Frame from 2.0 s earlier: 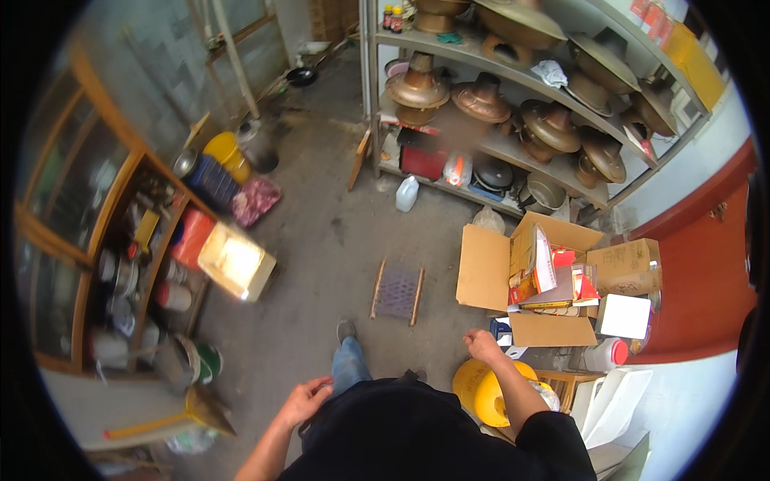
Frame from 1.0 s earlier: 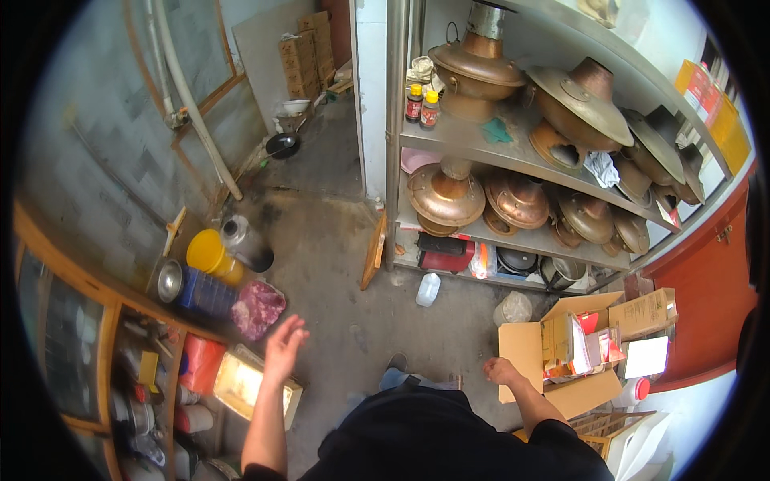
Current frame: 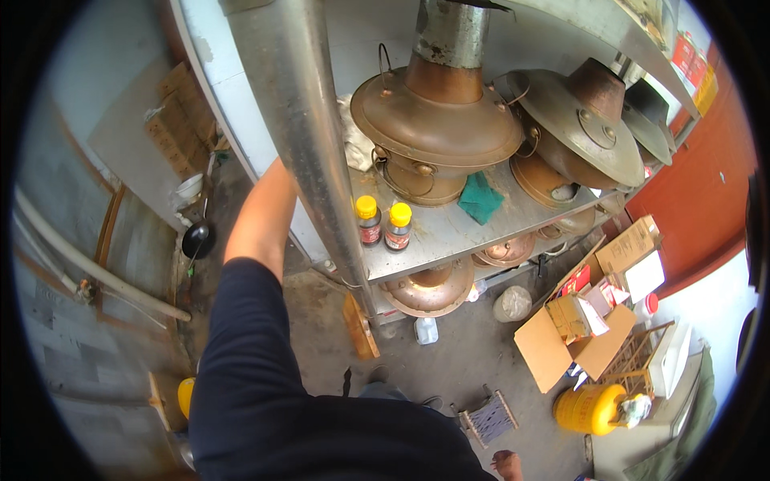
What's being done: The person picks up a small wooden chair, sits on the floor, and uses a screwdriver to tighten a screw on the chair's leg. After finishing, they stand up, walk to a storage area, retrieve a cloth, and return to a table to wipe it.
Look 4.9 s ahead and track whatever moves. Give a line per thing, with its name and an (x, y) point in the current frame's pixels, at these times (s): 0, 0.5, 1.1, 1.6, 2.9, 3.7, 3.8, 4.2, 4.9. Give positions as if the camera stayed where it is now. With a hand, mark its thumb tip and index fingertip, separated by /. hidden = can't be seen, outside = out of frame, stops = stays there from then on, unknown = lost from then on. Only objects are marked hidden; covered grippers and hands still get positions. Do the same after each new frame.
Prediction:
white cloth with cartoon print: (355, 135) (181, 145) (325, 357) (552, 472) hidden hidden hidden hidden hidden
left hand: (341, 109)/(339, 98) (152, 134)/(159, 120) (266, 321)/(276, 314) (529, 466)/(552, 435) unknown
right hand: (497, 456)/(493, 460) (469, 395)/(471, 394) (413, 331)/(398, 328) outside/(569, 468) unknown

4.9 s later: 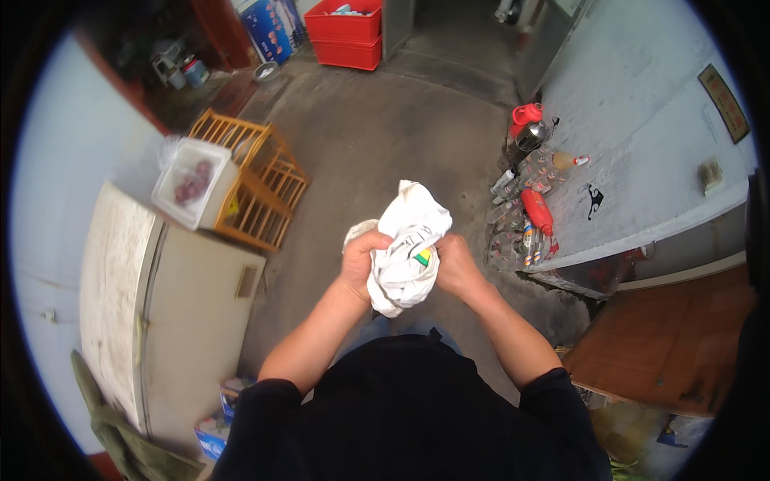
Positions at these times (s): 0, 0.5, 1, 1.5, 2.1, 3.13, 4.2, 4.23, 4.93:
white cloth with cartoon print: (404, 249) (466, 88) (483, 17) outside outside outside outside outside outside
left hand: (387, 235)/(414, 211) (415, 86)/(417, 90) (480, 28)/(472, 20) outside outside outside outside outside outside
right hand: (413, 251)/(413, 237) (509, 73)/(495, 65) (494, 11)/(481, 4) outside outside outside outside outside outside

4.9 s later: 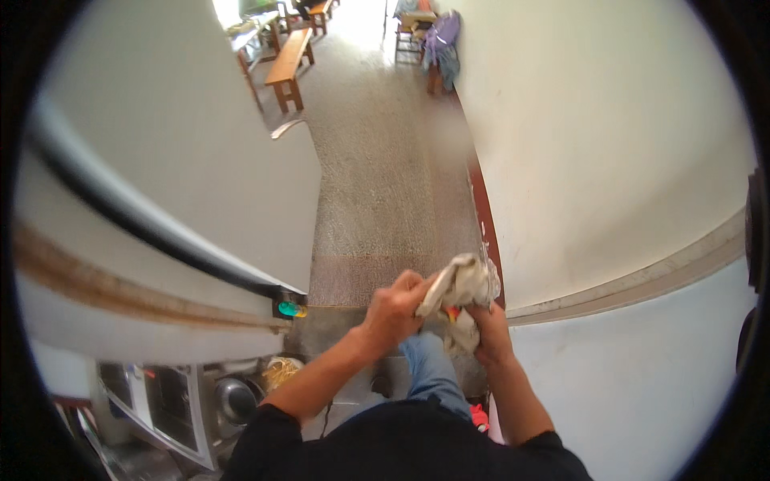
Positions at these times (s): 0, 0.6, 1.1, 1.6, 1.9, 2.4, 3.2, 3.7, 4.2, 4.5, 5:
white cloth with cartoon print: (462, 295) (421, 99) (410, 42) (378, 2) outside outside outside outside outside outside outside
left hand: (424, 307)/(440, 275) (408, 130)/(423, 109) (402, 48)/(402, 44) (371, 7)/(374, 2) outside outside outside outside outside outside outside
right hand: (469, 303)/(459, 293) (430, 94)/(413, 96) (414, 42)/(407, 46) (382, 1)/(378, 5) outside outside outside outside outside outside outside

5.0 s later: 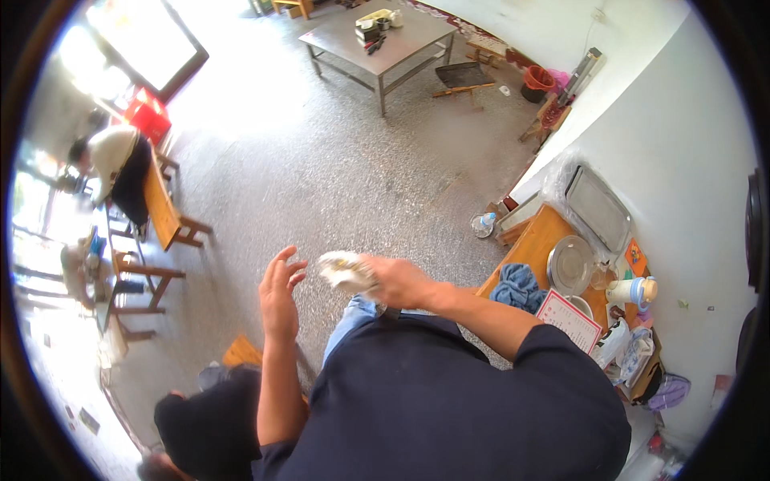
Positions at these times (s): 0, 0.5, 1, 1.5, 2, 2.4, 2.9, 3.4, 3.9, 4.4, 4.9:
white cloth with cartoon print: (346, 273) (484, 184) (490, 81) (495, 63) (484, 66) (463, 81) (464, 84) (457, 43) (452, 37) (448, 31) (435, 36)
wooden folding stool with black seat: (464, 79) (464, 79) (464, 79) (464, 79) (460, 81) (475, 102) (476, 102) (472, 98) hidden hidden hidden
small white circuit breaker: hidden hidden hidden (466, 78) (466, 78) (462, 71) (456, 60) (450, 49) (445, 42) (441, 33) (435, 37)
left hand: (279, 262)/(291, 249) (358, 249)/(354, 250) (399, 125)/(402, 131) (432, 71)/(432, 77) (457, 72)/(450, 74) (471, 92)/(462, 95) (475, 95)/(467, 99) (475, 96)/(470, 102) (454, 51)/(440, 52) (450, 32)/(441, 34) (442, 35)/(435, 36)
right hand: (363, 291)/(355, 260) (478, 188)/(477, 188) (488, 82)/(487, 87) (499, 64)/(499, 60) (486, 68)/(489, 66) (462, 84)/(464, 79) (466, 86)/(466, 79) (456, 47)/(452, 46) (453, 39)/(446, 40) (448, 32)/(441, 34) (437, 36)/(432, 32)

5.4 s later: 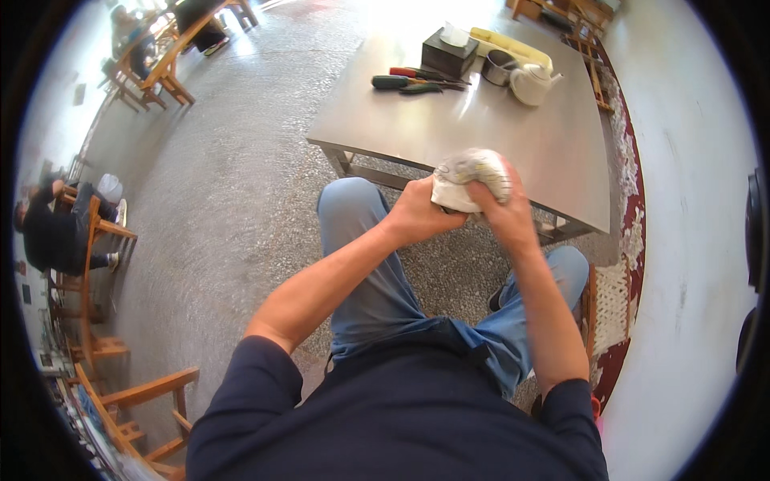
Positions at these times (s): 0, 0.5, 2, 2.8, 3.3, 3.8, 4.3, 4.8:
white cloth with cartoon print: (472, 178) (484, 201) (479, 229) (475, 236) (486, 229) (494, 233) (491, 225) (490, 202)
small white circuit breaker: (445, 202) (451, 221) (450, 227) (445, 228) (442, 229) (463, 260) (464, 255) (460, 239)
left hand: (464, 214)/(458, 188) (453, 238)/(454, 217) (457, 229)/(442, 219) (458, 251)/(451, 236) (451, 233)/(434, 223) (469, 266)/(473, 249) (469, 259)/(470, 238) (465, 252)/(461, 218)
right hand: (480, 179)/(491, 157) (481, 196)/(478, 196) (475, 229)/(470, 220) (469, 232)/(464, 228) (494, 224)/(481, 220) (487, 226)/(480, 219) (491, 228)/(491, 211) (513, 197)/(490, 193)

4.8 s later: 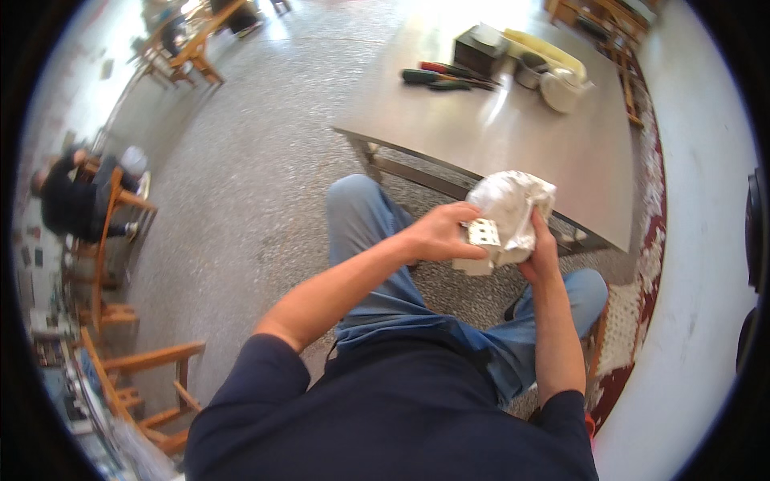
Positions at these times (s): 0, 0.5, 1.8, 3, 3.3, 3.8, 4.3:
white cloth with cartoon print: (513, 209) (527, 229) (539, 193) (518, 197) (524, 209) (533, 194) (529, 191)
small white circuit breaker: (479, 243) (469, 240) (487, 223) (540, 183) (541, 190) (538, 186) (534, 181)
left hand: (482, 256)/(481, 222) (471, 253)/(470, 218) (491, 236)/(485, 207) (532, 203)/(516, 185) (526, 205)/(529, 192) (546, 198)/(544, 179) (529, 205)/(528, 162)
right hand: (535, 207)/(513, 200) (571, 223)/(553, 217) (578, 201)/(576, 197) (557, 194)/(554, 181) (554, 203)/(553, 184) (561, 196)/(558, 179) (562, 186)/(554, 182)

